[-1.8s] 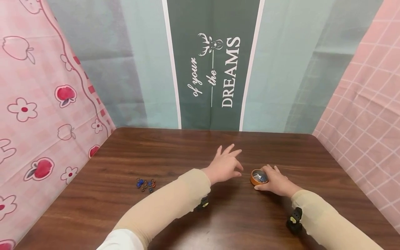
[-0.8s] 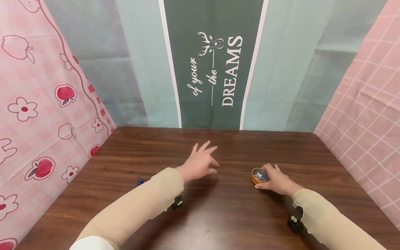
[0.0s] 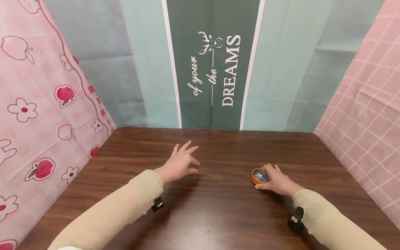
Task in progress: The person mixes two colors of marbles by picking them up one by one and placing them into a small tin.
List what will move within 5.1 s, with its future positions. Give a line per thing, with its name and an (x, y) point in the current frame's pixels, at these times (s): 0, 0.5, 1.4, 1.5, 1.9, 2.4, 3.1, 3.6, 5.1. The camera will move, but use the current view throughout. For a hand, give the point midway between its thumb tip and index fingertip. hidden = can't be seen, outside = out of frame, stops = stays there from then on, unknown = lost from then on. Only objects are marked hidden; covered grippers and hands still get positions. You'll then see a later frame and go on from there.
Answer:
clear dark glass marble: (139, 178) (139, 178) (139, 178) (139, 178) (139, 178) (139, 178) (140, 177) (142, 174) (164, 158)
left hand: (203, 171) (192, 170) (167, 170) (163, 171) (147, 176) (141, 180) (142, 181) (144, 177) (166, 162)

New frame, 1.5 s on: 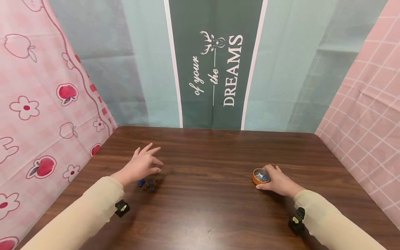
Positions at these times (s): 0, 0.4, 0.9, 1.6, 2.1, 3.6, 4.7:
clear dark glass marble: (140, 178) (140, 178) (140, 178) (141, 176) (143, 173) (165, 158) (195, 158)
left hand: (163, 171) (148, 176) (142, 180) (143, 181) (144, 176) (167, 161) (198, 161)

